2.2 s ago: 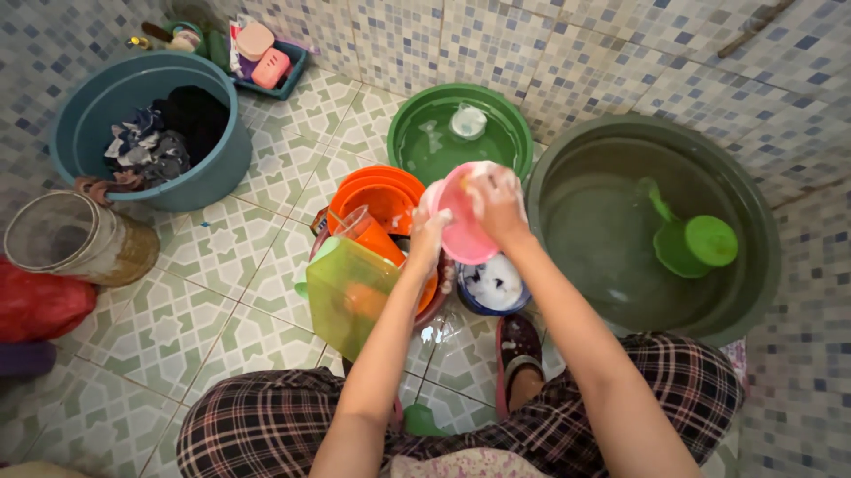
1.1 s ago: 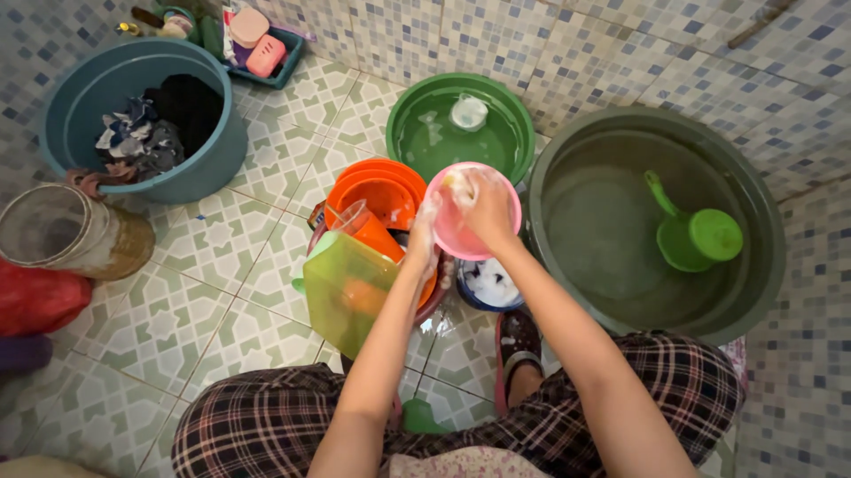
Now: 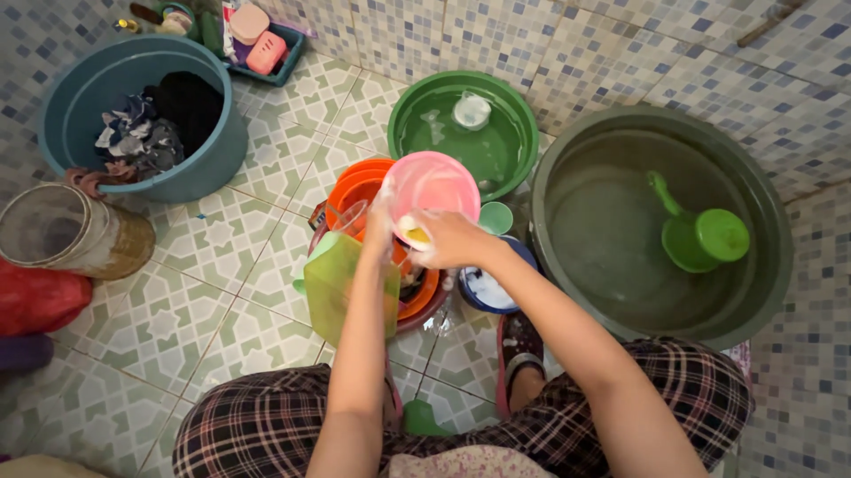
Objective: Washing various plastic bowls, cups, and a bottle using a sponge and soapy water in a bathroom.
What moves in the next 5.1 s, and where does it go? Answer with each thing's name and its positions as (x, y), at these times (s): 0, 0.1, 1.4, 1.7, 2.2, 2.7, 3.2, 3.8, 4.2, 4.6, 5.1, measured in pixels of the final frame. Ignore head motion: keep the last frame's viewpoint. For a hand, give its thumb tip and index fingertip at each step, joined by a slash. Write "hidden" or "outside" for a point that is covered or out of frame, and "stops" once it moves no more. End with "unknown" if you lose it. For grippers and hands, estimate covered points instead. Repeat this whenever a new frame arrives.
light pink plastic bowl: (432, 197) (434, 199) (466, 159) (445, 107) stops
soapy yellow sponge: (416, 234) (418, 236) (460, 186) (463, 193) (473, 211) (483, 234) (493, 242) (499, 257) (489, 264) stops
translucent yellow-green rectangular container: (346, 292) (346, 292) (346, 300) (311, 317) (244, 286) (270, 267) stops
tall mint green tumbler: (318, 255) (318, 255) (318, 255) (318, 255) (318, 255) (318, 255) (318, 255) (293, 229) (382, 169) (443, 163) (444, 209)
left hand: (389, 188)/(396, 177) (389, 187)/(399, 179) (372, 308)/(371, 298) (329, 317)/(329, 309) (267, 311)/(266, 311) (298, 314)/(296, 318) (297, 246)/(273, 259) (292, 214)/(279, 227) (394, 191)/(369, 142) (445, 200)/(439, 139) (447, 184)/(424, 165)
right hand: (414, 258)/(408, 228) (422, 249)/(410, 223) (458, 198)/(461, 171) (465, 203)/(466, 176) (470, 217)/(477, 196) (477, 241)/(489, 223) (482, 246)/(493, 232) (491, 261)/(510, 255) (484, 274)/(493, 258) (490, 276)/(492, 258) (481, 261)/(482, 256)

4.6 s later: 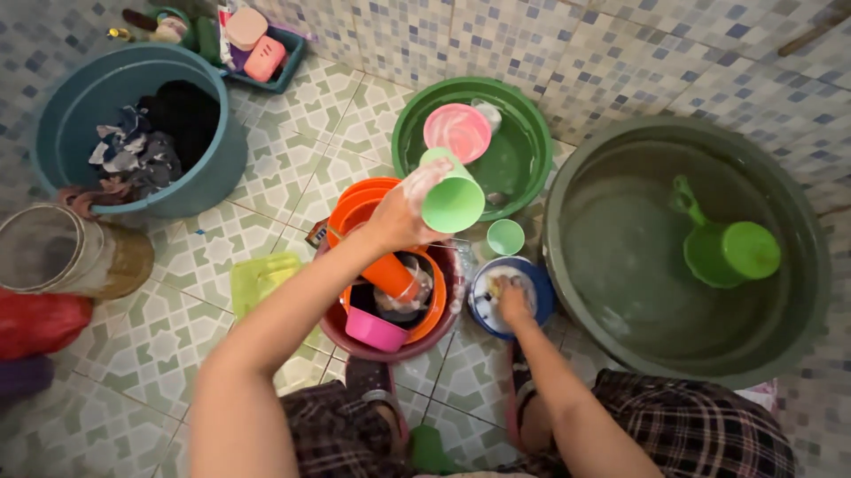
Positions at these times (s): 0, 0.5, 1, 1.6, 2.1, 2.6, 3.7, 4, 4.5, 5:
soapy yellow sponge: (496, 285) (491, 288) (430, 272) (443, 267) (486, 215) (515, 206) (429, 268) (470, 218) (446, 257) (444, 261)
tall mint green tumbler: (448, 194) (451, 238) (439, 250) (440, 235) (481, 272) (477, 258) (441, 230) (456, 264) (423, 229) (409, 224)
left hand: (451, 232)/(444, 172) (453, 212)/(429, 190) (430, 215)/(450, 223) (426, 215)/(435, 227) (497, 264)/(473, 219) (478, 243)/(500, 240) (421, 212)/(443, 218) (450, 219)/(467, 221) (419, 208)/(435, 209) (400, 199)/(414, 205)
right hand: (498, 298)/(499, 279) (488, 282)/(489, 277) (425, 274)/(420, 260) (434, 265)/(428, 261) (476, 209)/(482, 208) (514, 190)/(503, 191) (424, 278)/(416, 265) (455, 222)/(450, 210) (425, 257)/(431, 250) (429, 252)/(424, 239)

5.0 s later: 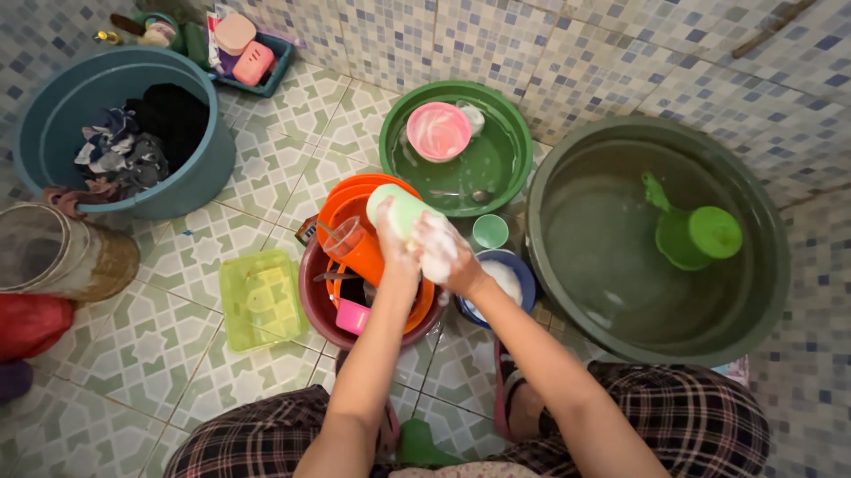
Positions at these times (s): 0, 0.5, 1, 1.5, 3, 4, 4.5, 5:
soapy yellow sponge: (435, 255) (432, 252) (428, 255) (454, 218) (467, 212) (487, 206) (493, 201) (484, 201)
tall mint green tumbler: (402, 216) (402, 215) (395, 218) (439, 238) (472, 255) (471, 247) (476, 248) (478, 254)
left hand: (390, 197)/(404, 203) (389, 198)/(402, 201) (382, 201)/(395, 201) (431, 204)/(447, 202) (499, 256)/(467, 211) (472, 236)/(472, 217) (474, 239)/(487, 235) (490, 247)/(474, 219)
right hand: (420, 246)/(415, 234) (424, 253)/(410, 235) (417, 252)/(405, 234) (436, 227)/(434, 212) (453, 201)/(474, 217) (487, 195)/(482, 188) (492, 186)/(484, 184) (471, 196)/(479, 201)

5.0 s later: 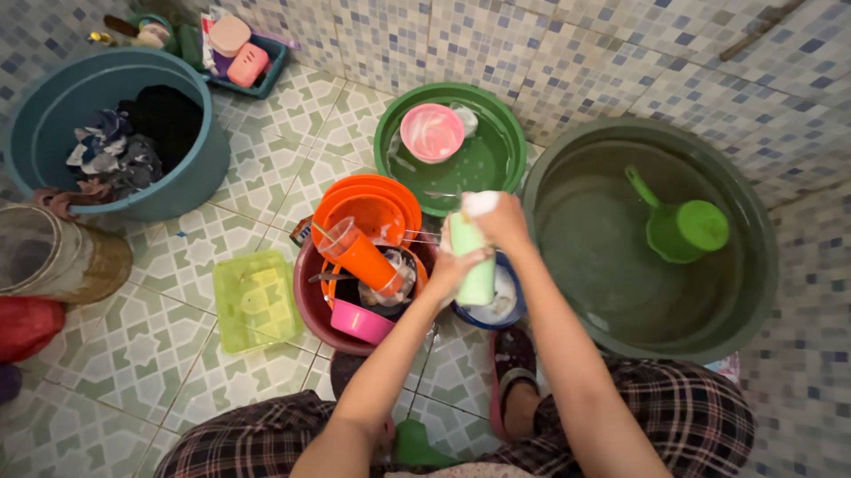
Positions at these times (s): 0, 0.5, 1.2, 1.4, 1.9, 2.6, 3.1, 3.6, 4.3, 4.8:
soapy yellow sponge: (477, 204) (493, 207) (503, 191) (452, 216) hidden hidden hidden (485, 288) (458, 239) (440, 237)
tall mint green tumbler: (472, 258) (460, 251) (457, 213) (422, 207) (438, 233) (451, 245) (428, 243) (399, 236) (396, 238) (421, 251)
left hand: (484, 250)/(467, 223) (462, 244)/(469, 232) (441, 227)/(448, 215) (381, 204)/(388, 199) (427, 223)/(439, 221) (458, 235)/(450, 226) (418, 218)/(421, 218) (381, 215)/(368, 214) (389, 216)/(366, 214) (411, 227)/(405, 221)
right hand: (464, 200)/(472, 205) (475, 190)/(470, 201) (484, 182)/(494, 187) (449, 215)/(458, 198) (423, 243)/(424, 226) (429, 247)/(424, 233) (421, 254)/(418, 241) (477, 296)/(497, 272) (450, 244)/(443, 230) (441, 230)/(442, 227)

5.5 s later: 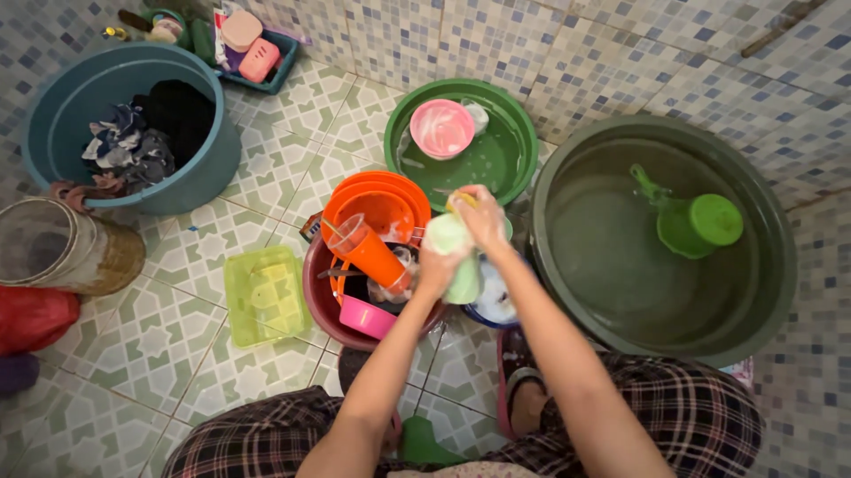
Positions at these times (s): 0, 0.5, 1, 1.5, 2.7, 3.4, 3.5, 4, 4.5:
soapy yellow sponge: (463, 202) (449, 214) (461, 202) (460, 198) (446, 220) (438, 203) (453, 227) (423, 210) (443, 200)
tall mint green tumbler: (453, 258) (432, 238) (437, 232) (446, 241) (416, 229) (434, 243) (428, 238) (394, 205) (422, 222)
left hand: (458, 241)/(446, 221) (444, 223)/(427, 206) (461, 234)/(433, 205) (472, 245)/(448, 212) (400, 205)/(400, 195) (418, 214)/(422, 203) (412, 210)/(415, 200) (412, 195)/(390, 185) (423, 214)/(412, 197)
right hand: (453, 202)/(462, 196) (436, 212)/(451, 195) (450, 203)/(446, 197) (451, 198)/(444, 191) (444, 218)/(436, 209) (446, 195)/(433, 185) (445, 208)/(431, 207) (421, 217)/(421, 200) (455, 180)/(457, 177)

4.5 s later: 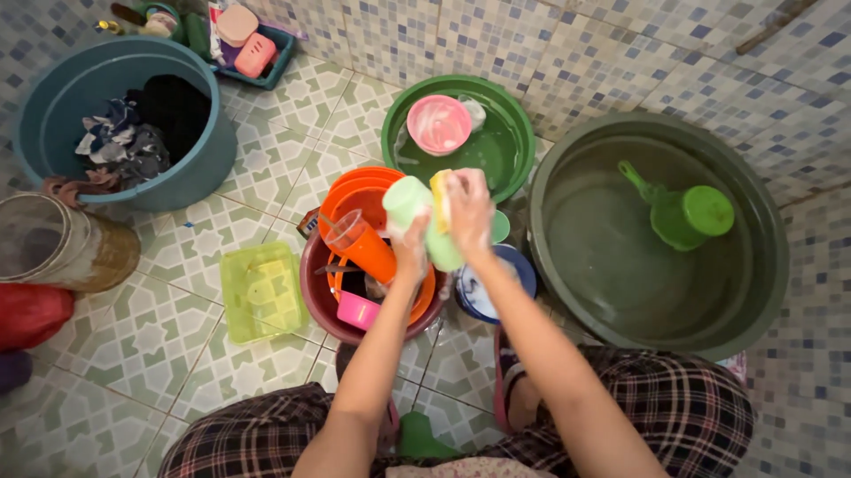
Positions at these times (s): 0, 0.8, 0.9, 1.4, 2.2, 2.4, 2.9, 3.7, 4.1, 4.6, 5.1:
soapy yellow sponge: (441, 199) (416, 225) (420, 220) (428, 216) (433, 191) (412, 205) (422, 200) (395, 240) (445, 191) (388, 252) (469, 205)
tall mint green tumbler: (422, 222) (408, 208) (415, 230) (383, 215) (424, 228) (380, 217) (383, 216) (383, 204) (416, 214) (348, 203) (361, 204)
left hand: (422, 213)/(411, 197) (395, 210)/(396, 199) (396, 210)/(408, 198) (357, 195)/(368, 184) (410, 209)/(412, 197) (360, 197)/(364, 189) (353, 199)/(367, 189) (365, 193)/(366, 187) (405, 202)/(403, 187) (316, 188)/(333, 186) (321, 185)/(342, 177)
right hand: (454, 179)/(456, 176) (404, 235)/(398, 219) (423, 205)/(420, 186) (438, 208)/(432, 201) (450, 185)/(441, 178) (426, 216)/(424, 205) (423, 199)/(430, 194) (398, 253)/(390, 220) (447, 192)/(439, 190) (393, 261)/(389, 236) (484, 198)/(477, 185)

